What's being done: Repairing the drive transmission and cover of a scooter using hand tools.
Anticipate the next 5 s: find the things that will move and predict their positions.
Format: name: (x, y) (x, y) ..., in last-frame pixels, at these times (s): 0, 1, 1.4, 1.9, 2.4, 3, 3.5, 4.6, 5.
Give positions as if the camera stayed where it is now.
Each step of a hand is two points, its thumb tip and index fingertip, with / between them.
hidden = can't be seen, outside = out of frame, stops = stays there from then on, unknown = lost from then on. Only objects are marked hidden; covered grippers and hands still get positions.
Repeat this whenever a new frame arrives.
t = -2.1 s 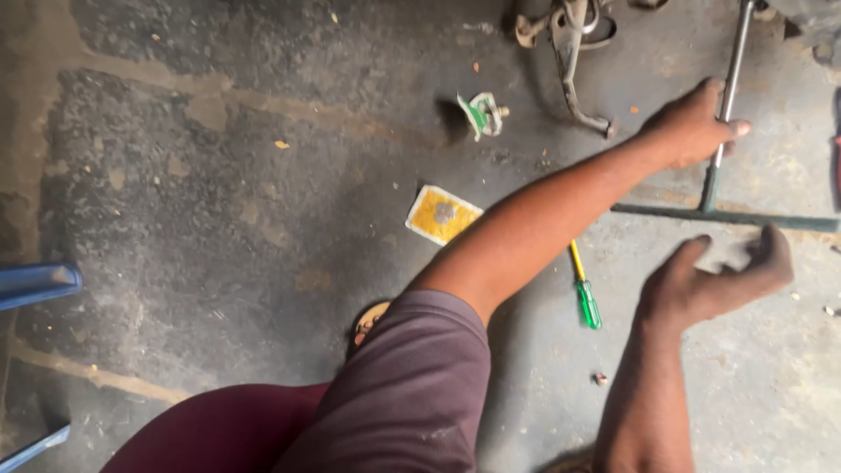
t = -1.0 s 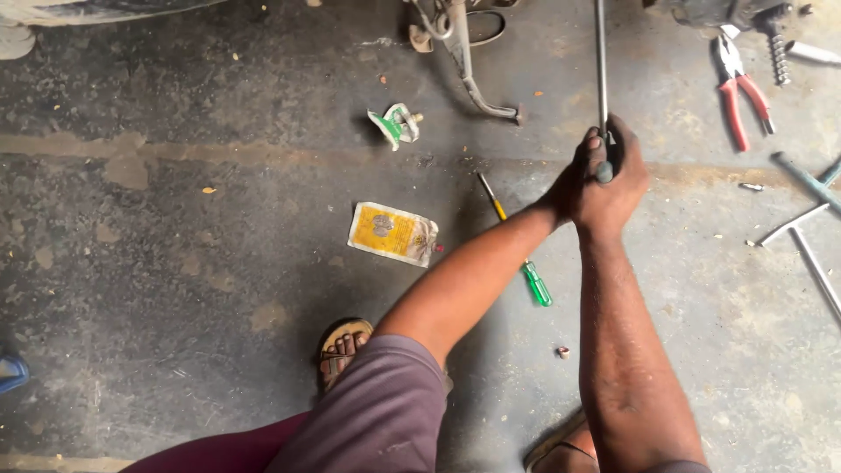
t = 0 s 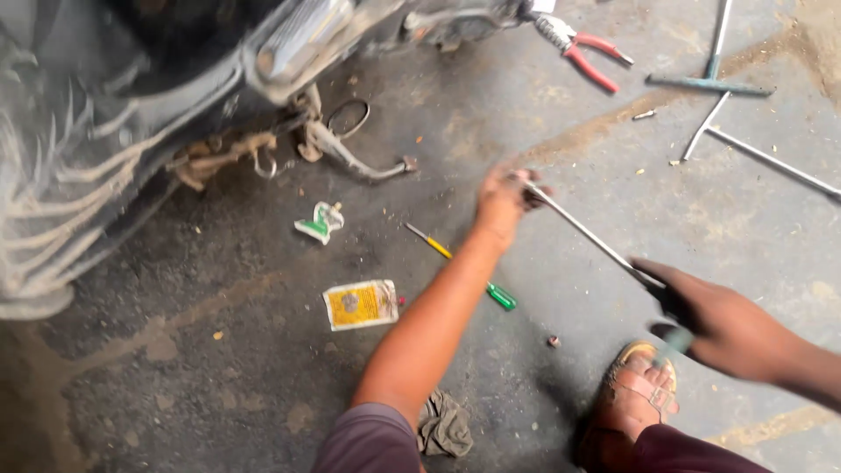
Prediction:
T-handle socket wrench with teal handle: (611, 252) (551, 175) (532, 151) (521, 162) (514, 176) (469, 231) (422, 246) (455, 251) (460, 253)
left hand: (522, 170)/(515, 151) (542, 135)/(509, 115) (526, 146)/(500, 122) (519, 155)/(497, 128) (505, 181)/(497, 174) (422, 190)/(393, 165) (402, 203)/(367, 168) (440, 209)/(387, 162) (438, 209)/(399, 164)
right hand: (640, 329)/(629, 255) (578, 215)/(573, 187) (547, 199)/(543, 173) (534, 198)/(533, 176) (533, 212)/(530, 192) (540, 312)/(516, 235) (456, 339)/(463, 255) (487, 326)/(492, 248) (498, 324)/(499, 251)

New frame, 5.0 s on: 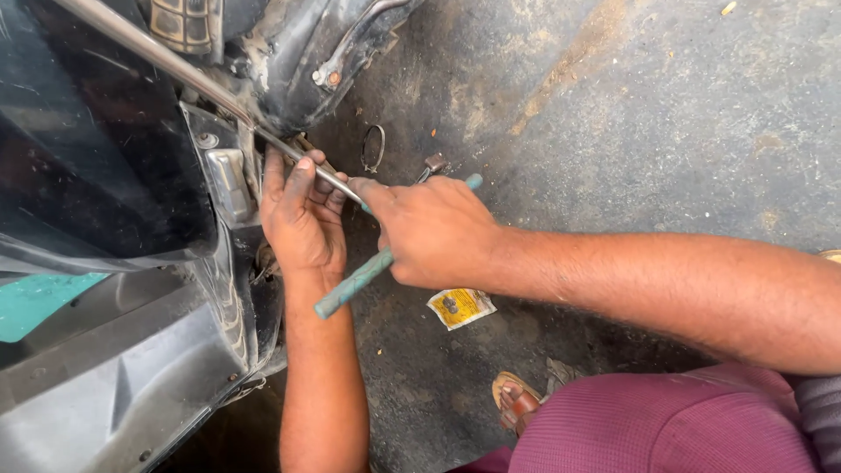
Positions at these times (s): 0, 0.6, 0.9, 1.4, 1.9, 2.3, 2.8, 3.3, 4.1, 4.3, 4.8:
T-handle socket wrench with teal handle: (348, 193) (303, 174) (305, 157) (319, 188) (305, 196) (305, 196) (296, 205) (314, 204) (333, 105) (326, 96) (311, 106)
left hand: (305, 167)/(284, 139) (351, 297)/(343, 199) (391, 192)/(378, 183) (313, 256)/(316, 204) (403, 231)/(363, 199) (369, 226)/(381, 215) (275, 252)/(307, 183) (272, 241)/(308, 187) (315, 137)/(303, 80) (333, 144)/(347, 89) (298, 164)/(311, 95)
right hand: (393, 246)/(358, 179) (370, 253)/(372, 225) (365, 224)/(362, 205) (333, 239)/(360, 195) (328, 275)/(335, 232) (297, 265)/(324, 226) (335, 252)/(307, 210) (337, 242)/(330, 204) (378, 148)/(366, 104) (379, 145)/(346, 92) (345, 141)/(318, 84)

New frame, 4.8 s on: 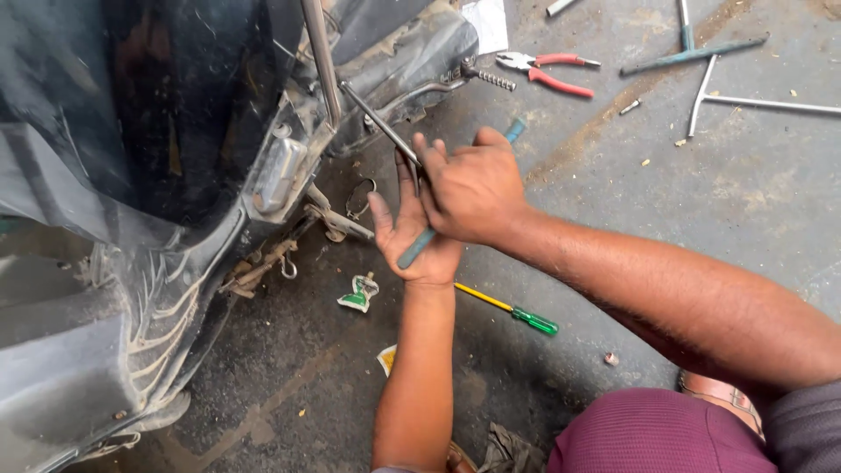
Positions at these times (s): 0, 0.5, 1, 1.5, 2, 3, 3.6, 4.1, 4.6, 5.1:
T-handle socket wrench with teal handle: (407, 152) (425, 166) (452, 129) (455, 121) (464, 128) (533, 72) (528, 76) (533, 77) (533, 150) (477, 157)
left hand: (368, 194)/(405, 146) (395, 183)/(404, 147) (432, 139)/(426, 103) (472, 163)/(483, 128) (422, 150)/(475, 162) (531, 59)/(504, 47) (536, 124)/(546, 161) (555, 99)/(524, 124) (505, 116)/(486, 127) (458, 144)/(442, 132)
right hand: (429, 184)/(425, 138) (441, 192)/(441, 171) (473, 162)/(473, 133) (483, 172)/(483, 135) (480, 157)/(499, 154) (548, 99)/(566, 100) (544, 112)/(565, 105) (533, 107)/(548, 108) (541, 166)/(536, 174) (509, 189)/(507, 171)

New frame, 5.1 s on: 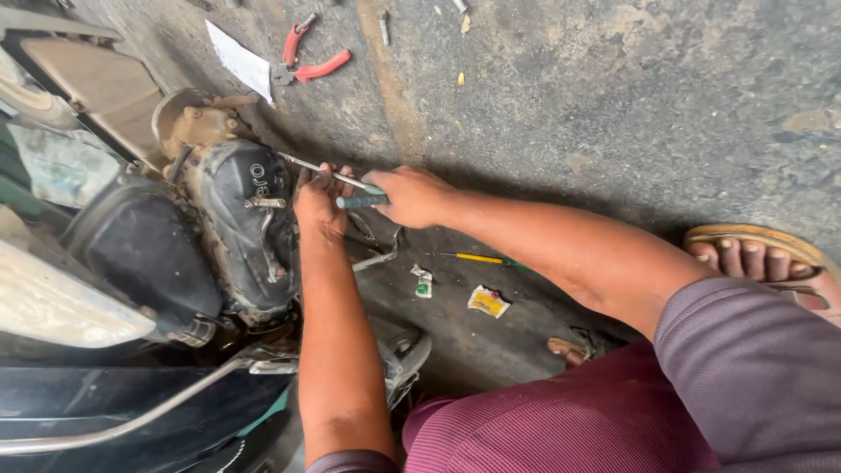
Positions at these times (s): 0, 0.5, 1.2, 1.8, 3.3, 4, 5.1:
T-handle socket wrench with teal handle: (344, 179) (329, 162) (344, 181) (333, 177) (365, 160) (414, 199) (391, 264)
left hand: (327, 172)/(314, 160) (320, 165)/(318, 157) (325, 176)/(304, 169) (324, 167)/(308, 156) (380, 181)/(362, 163) (363, 214)/(362, 197) (362, 325)/(376, 264)
right hand: (380, 211)/(366, 185) (362, 181)/(362, 170) (382, 205)/(368, 180) (364, 197)/(365, 183) (377, 168)/(380, 145) (465, 201)/(465, 185) (416, 266)/(427, 265)

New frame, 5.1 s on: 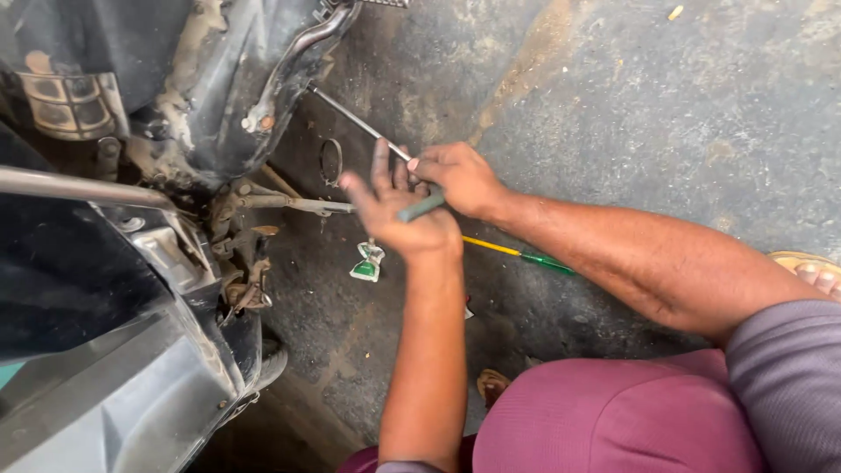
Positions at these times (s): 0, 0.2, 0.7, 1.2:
T-handle socket wrench with teal handle: (394, 148) (364, 119) (460, 169) (375, 171)
left hand: (341, 187)/(379, 139) (393, 125)/(386, 89) (409, 101)/(370, 98) (349, 157)/(322, 136)
right hand: (414, 168)/(417, 179) (430, 164)/(423, 174) (455, 177)/(453, 188) (399, 205)/(408, 188)

